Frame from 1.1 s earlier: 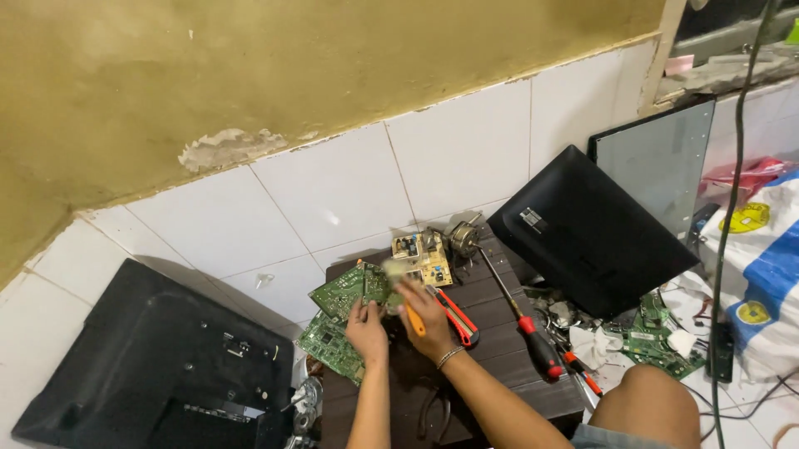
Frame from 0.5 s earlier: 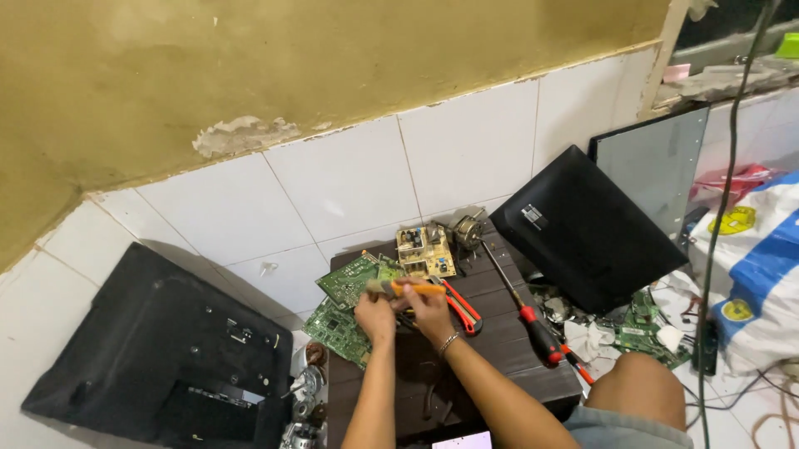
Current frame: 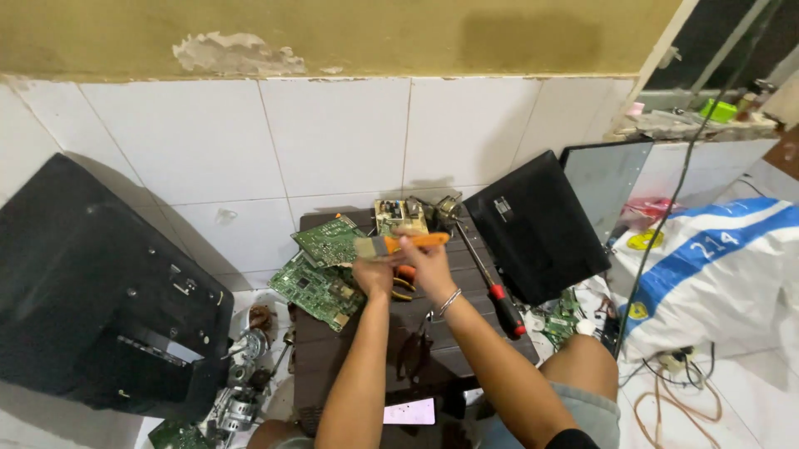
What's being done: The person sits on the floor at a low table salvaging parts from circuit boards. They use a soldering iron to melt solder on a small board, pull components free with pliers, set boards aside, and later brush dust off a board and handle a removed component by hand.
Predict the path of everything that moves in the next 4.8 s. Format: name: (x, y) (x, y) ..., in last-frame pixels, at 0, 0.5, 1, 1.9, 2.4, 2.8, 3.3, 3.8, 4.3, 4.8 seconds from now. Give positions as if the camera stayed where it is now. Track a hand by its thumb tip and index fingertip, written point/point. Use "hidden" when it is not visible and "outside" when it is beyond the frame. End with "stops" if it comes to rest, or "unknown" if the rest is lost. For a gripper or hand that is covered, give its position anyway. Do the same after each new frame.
orange-handled paintbrush: (401, 243) (423, 233) (420, 234) (425, 224) (423, 206) (411, 210) (402, 230) (406, 232) (390, 243) (451, 212)
small orange and green circuit board: (378, 256) (375, 240) (371, 242) (371, 233) (370, 221) (369, 220) (360, 243) (357, 244) (357, 244) (386, 235)
left hand: (381, 252)/(378, 249) (368, 252)/(357, 247) (362, 252)/(350, 248) (363, 247)/(353, 240) (361, 236)/(351, 227) (355, 233)/(351, 222) (342, 223)/(355, 209) (343, 229)/(351, 201) (345, 224)/(346, 195) (370, 232)/(356, 195)
right hand: (397, 242)/(392, 233) (416, 233)/(417, 222) (406, 237)/(404, 225) (415, 220)/(412, 214) (407, 207)/(402, 199) (403, 218)/(395, 209) (399, 232)/(393, 225) (400, 233)/(395, 225) (388, 246)/(383, 238) (471, 203)/(455, 205)

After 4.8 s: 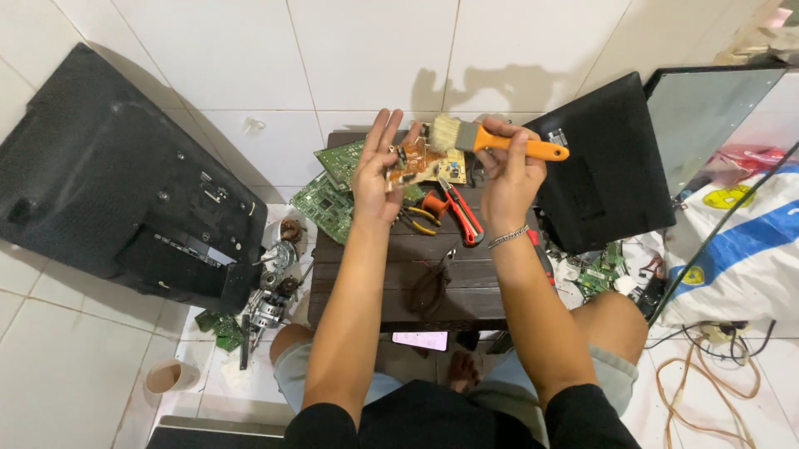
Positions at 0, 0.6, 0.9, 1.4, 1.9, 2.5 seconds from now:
orange-handled paintbrush: (497, 142) (466, 147) (463, 151) (468, 158) (469, 168) (478, 167)
small orange and green circuit board: (413, 162) (418, 168) (417, 162) (422, 160) (422, 169) (439, 178)
left hand: (396, 156)/(384, 110) (407, 153)/(394, 96) (414, 156)/(391, 104) (420, 162)/(411, 116) (418, 163)/(425, 139) (421, 159)/(423, 144)
right hand: (525, 133)/(503, 134) (441, 156)/(442, 144) (435, 159)/(440, 141) (447, 154)/(448, 143) (445, 155)/(451, 139) (454, 157)/(463, 137)

